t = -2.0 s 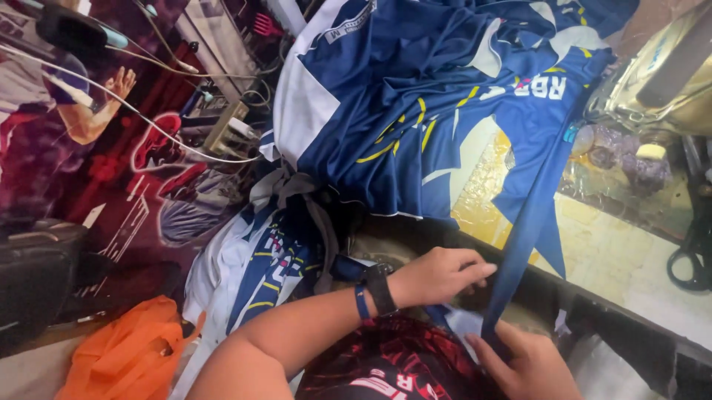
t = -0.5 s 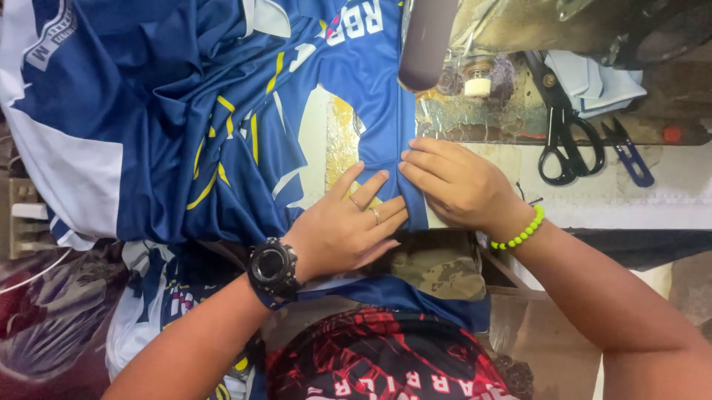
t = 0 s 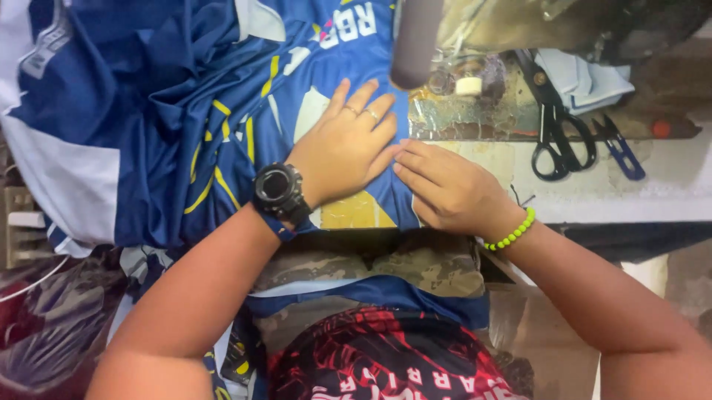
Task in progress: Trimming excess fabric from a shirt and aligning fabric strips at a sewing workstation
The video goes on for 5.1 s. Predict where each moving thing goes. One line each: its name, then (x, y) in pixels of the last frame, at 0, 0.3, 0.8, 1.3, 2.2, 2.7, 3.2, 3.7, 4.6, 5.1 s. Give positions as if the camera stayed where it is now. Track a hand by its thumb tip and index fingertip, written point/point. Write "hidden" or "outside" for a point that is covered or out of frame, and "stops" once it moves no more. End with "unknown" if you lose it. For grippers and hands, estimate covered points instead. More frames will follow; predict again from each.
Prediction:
blue and white jersey: (200, 128) (198, 124) (202, 110) (199, 119) (192, 136) (192, 136) (192, 136) (193, 130) (196, 124) (194, 121)
blue fabric strip: (405, 194) (403, 189) (399, 184) (399, 180) (400, 222) (423, 197) (401, 200) (396, 194) (397, 182) (395, 189)
left hand: (401, 146)/(395, 117) (390, 143)/(396, 121) (381, 110)/(386, 96) (368, 126)/(375, 123) (404, 237)/(413, 248) (450, 237)/(438, 235) (400, 243)/(402, 202) (398, 247)/(400, 202) (387, 137)/(393, 115) (383, 99)/(390, 76)
right hand: (408, 185)/(396, 168) (404, 187)/(395, 167) (407, 152)/(399, 138) (410, 192)/(405, 185) (397, 367)/(433, 363) (434, 177)/(410, 165) (402, 191)/(388, 180) (401, 197)/(388, 181) (402, 199)/(394, 180) (404, 159)/(393, 142)

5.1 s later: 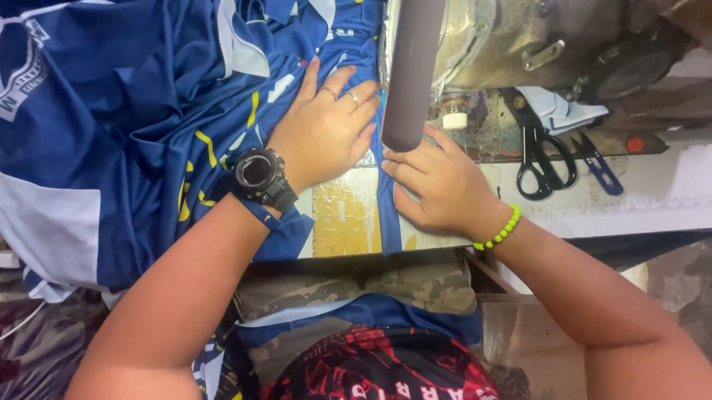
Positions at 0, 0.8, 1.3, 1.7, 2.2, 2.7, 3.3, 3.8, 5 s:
blue and white jersey: (178, 150) (174, 172) (174, 172) (173, 169) (181, 162) (178, 156) (187, 150) (173, 155) (163, 177)
blue fabric strip: (387, 211) (387, 232) (399, 230) (430, 190) (395, 207) (393, 208) (391, 203) (391, 200) (384, 192)
large black scissors: (534, 141) (534, 141) (534, 141) (534, 141) (534, 141) (534, 141) (534, 141) (534, 141) (512, 206)
left hand: (372, 122)/(377, 99) (381, 278)/(370, 288) (404, 247)/(402, 257) (395, 187)/(393, 167) (380, 177)/(386, 145) (377, 172)/(387, 144) (381, 126)/(384, 104) (396, 129)/(379, 92) (378, 205)/(391, 219)
right hand: (395, 182)/(383, 165) (371, 313)/(374, 304) (426, 281)/(426, 278) (430, 152)/(416, 152) (396, 193)/(384, 184) (393, 196)/(386, 183) (399, 164)/(388, 143) (614, 159)/(672, 130) (527, 243)/(521, 196)

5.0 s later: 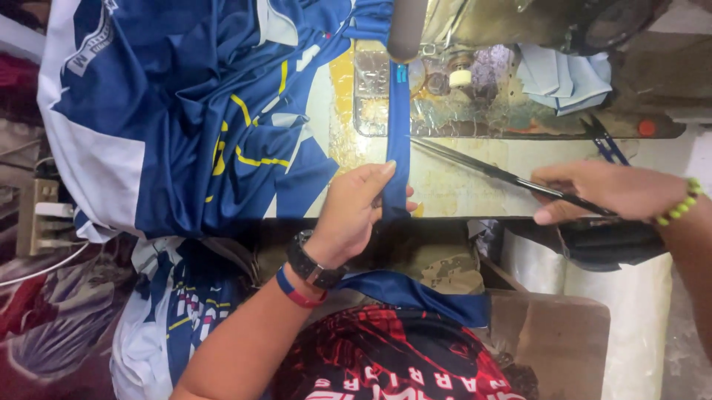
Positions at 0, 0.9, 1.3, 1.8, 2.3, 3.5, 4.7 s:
blue and white jersey: (206, 122) (212, 110) (211, 106) (196, 114) stops
blue fabric strip: (398, 144) (405, 100) (409, 86) (384, 23) hidden hidden hidden
blue fabric strip: (389, 289) (389, 289) (389, 289) (376, 283) (522, 344) (397, 255) (400, 252)
large black scissors: (523, 183) (538, 118) (541, 124) stops
left hand: (392, 164)/(404, 180) (399, 134)/(398, 129) (399, 111)/(397, 106) (404, 154)/(404, 166) (370, 321)/(376, 291) (403, 284)/(393, 272) (398, 226)/(408, 215)
right hand: (535, 215)/(532, 176) (528, 154)/(539, 144) (460, 239)/(467, 239) (429, 286)/(435, 288) (667, 396)/(642, 370) (420, 254)/(418, 245) (373, 271)/(394, 231)

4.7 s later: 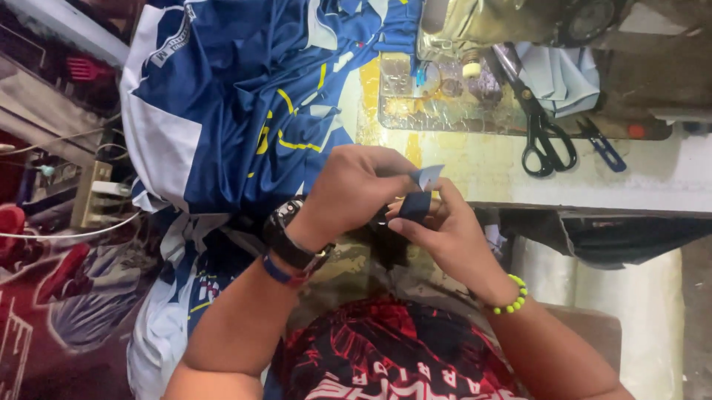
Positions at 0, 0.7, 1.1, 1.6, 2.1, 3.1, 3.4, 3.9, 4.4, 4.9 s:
blue fabric strip: (416, 204) (392, 235) (364, 228) (418, 217) (443, 238) (424, 178) (416, 170) (407, 159) (418, 138) (417, 145)
left hand: (415, 178)/(424, 171) (389, 231)/(404, 224) (370, 225)/(378, 221) (399, 214)/(413, 209) (421, 224)/(442, 225) (426, 142)/(427, 132) (413, 126)/(422, 117) (410, 106)/(380, 118) (419, 91)/(413, 92) (416, 87)/(410, 82)
right hand: (391, 226)/(410, 194) (390, 254)/(400, 246) (375, 244)/(368, 234) (399, 225)/(409, 228) (412, 240)/(399, 239) (399, 205)/(419, 197) (396, 203)/(418, 194) (403, 207)/(433, 204) (426, 162)/(421, 154) (422, 153)/(412, 144)

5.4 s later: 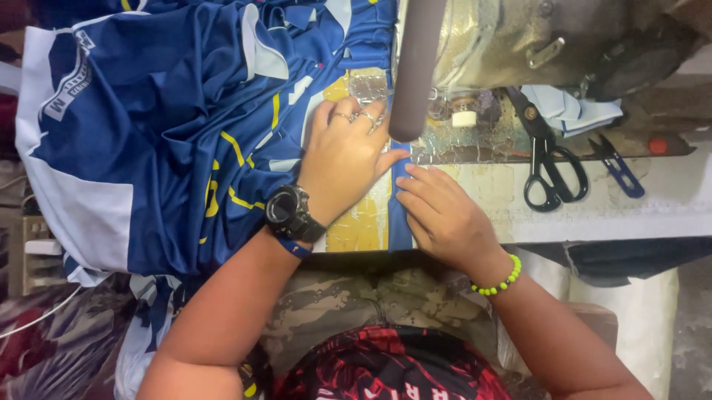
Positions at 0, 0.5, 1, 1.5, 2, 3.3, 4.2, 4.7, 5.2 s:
blue and white jersey: (189, 144) (189, 144) (189, 145) (188, 139) (202, 121) (208, 186) (194, 172) (200, 181) (198, 190)
blue fabric strip: (398, 206) (398, 207) (398, 193) (403, 185) (411, 178) (394, 158) (382, 233) (459, 270) (402, 269)
left hand: (405, 145)/(389, 121) (404, 146)/(389, 109) (401, 120)/(381, 85) (403, 113)/(382, 77) (413, 100)/(388, 60) (367, 202)/(357, 161) (367, 227)/(339, 178) (400, 197)/(381, 152) (397, 277)/(412, 289)
right hand: (403, 203)/(396, 195) (410, 193)/(400, 173) (500, 209)/(486, 190) (658, 243)/(652, 228) unknown

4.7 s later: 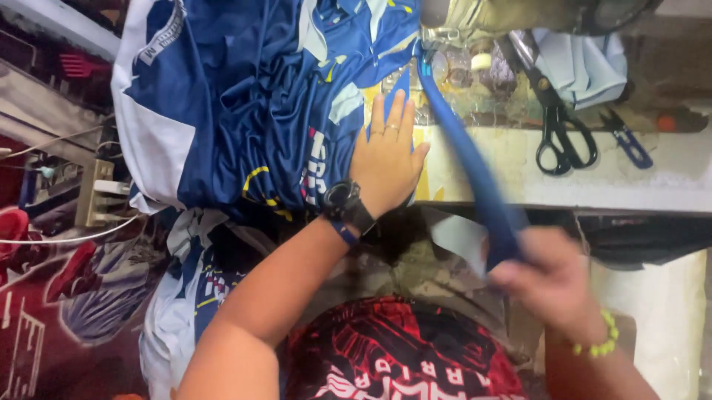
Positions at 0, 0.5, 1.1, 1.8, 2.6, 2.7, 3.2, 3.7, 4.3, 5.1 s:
blue and white jersey: (256, 111) (258, 107) (258, 107) (255, 87) (258, 90) (258, 88) (263, 91) (285, 92) (260, 92) (258, 93)
blue fabric strip: (473, 167) (423, 175) (430, 170) (431, 139) (457, 138) (470, 131) (428, 148) (447, 124) (425, 146) (423, 147)
left hand: (423, 144)/(409, 100) (417, 204)/(430, 221) (440, 203)/(438, 221) (423, 142)/(423, 115) (432, 146)/(422, 106) (426, 151)/(411, 106) (418, 168)/(406, 113) (412, 171)/(412, 134) (418, 166)/(411, 131) (414, 117)/(424, 94)
right hand: (491, 271)/(500, 271) (401, 318)/(422, 324) (433, 145)/(431, 123) (425, 147)/(417, 129) (444, 117)/(447, 107) (454, 113)/(454, 107) (435, 149)/(416, 141) (446, 150)/(427, 139) (435, 152)/(415, 144) (431, 160)/(417, 143)

